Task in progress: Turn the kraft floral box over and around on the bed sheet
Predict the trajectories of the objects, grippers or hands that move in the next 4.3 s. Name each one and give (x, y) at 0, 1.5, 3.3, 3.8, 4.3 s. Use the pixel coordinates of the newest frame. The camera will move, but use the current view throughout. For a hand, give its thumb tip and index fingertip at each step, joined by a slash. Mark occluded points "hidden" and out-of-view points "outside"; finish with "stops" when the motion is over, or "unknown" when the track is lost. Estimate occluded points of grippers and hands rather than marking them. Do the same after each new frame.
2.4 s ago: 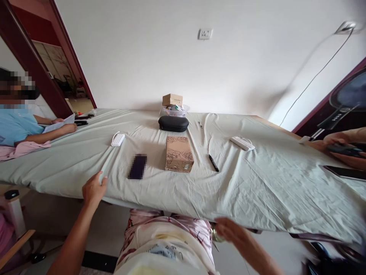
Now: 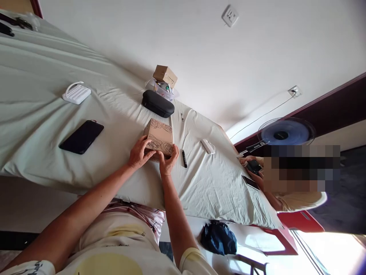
left hand: (153, 150)/(151, 140) (146, 142)/(143, 137) (152, 150)/(139, 132) (154, 154)/(144, 134) (147, 143)/(143, 136)
right hand: (160, 151)/(173, 144) (165, 150)/(168, 144) (153, 155)/(151, 152) (164, 150)/(168, 142) (174, 149)/(177, 146)

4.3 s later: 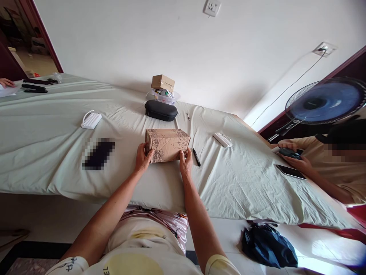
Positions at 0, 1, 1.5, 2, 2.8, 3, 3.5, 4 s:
kraft floral box: (167, 145) (159, 145) (163, 143) (165, 143) (161, 140) (163, 142) (171, 148) (174, 144)
left hand: (153, 149)/(149, 144) (153, 150)/(149, 140) (160, 156)/(158, 144) (160, 156)/(151, 141) (155, 152)/(154, 142) (156, 153)/(157, 144) (164, 163)/(156, 144) (167, 163)/(167, 151)
right hand: (182, 150)/(185, 147) (168, 159)/(167, 153) (180, 151)/(179, 149) (183, 150)/(181, 153) (173, 156)/(173, 159) (171, 156)/(171, 159) (174, 159)/(172, 149) (171, 156)/(171, 148)

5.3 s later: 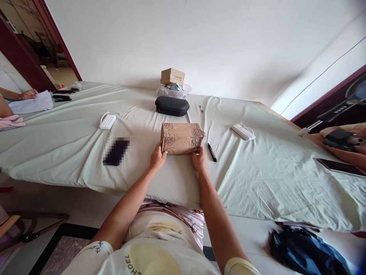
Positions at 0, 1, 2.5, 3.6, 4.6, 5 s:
left hand: (165, 151)/(163, 144) (172, 154)/(178, 145) (160, 147)/(155, 140) (170, 150)/(153, 141) (160, 150)/(158, 149) (159, 150)/(157, 146)
right hand: (193, 152)/(196, 145) (192, 148)/(192, 148) (194, 148)/(193, 146) (177, 149)/(196, 141) (188, 154)/(191, 152) (190, 153)/(193, 147)

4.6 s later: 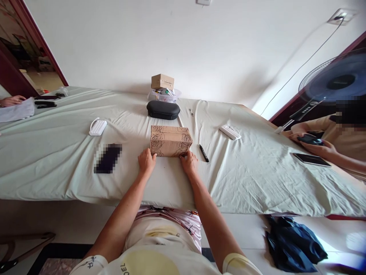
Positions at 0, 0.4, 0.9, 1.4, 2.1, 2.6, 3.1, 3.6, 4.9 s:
left hand: (154, 154)/(151, 153) (153, 154)/(150, 150) (152, 150)/(154, 147) (164, 156)/(166, 147) (159, 155)/(161, 144) (159, 156)/(158, 142) (158, 153)/(150, 140) (167, 155)/(147, 140) (163, 155)/(149, 143)
right hand: (181, 156)/(184, 154) (183, 155)/(186, 149) (190, 150)/(190, 151) (178, 153)/(174, 147) (188, 152)/(185, 145) unknown

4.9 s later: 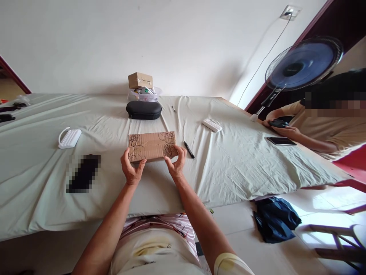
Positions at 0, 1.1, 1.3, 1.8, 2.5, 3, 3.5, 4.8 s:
left hand: (145, 159)/(128, 148) (142, 158)/(132, 150) (141, 158)/(132, 150) (140, 157)/(132, 149) (135, 153)/(130, 147) (137, 153)/(131, 148) (151, 156)/(129, 149) (136, 156)/(124, 146)
right hand: (165, 155)/(173, 145) (164, 156)/(168, 150) (165, 156)/(168, 150) (165, 155)/(168, 149) (169, 150)/(173, 144) (169, 150)/(173, 145) (155, 154)/(169, 143) (162, 156)/(163, 162)

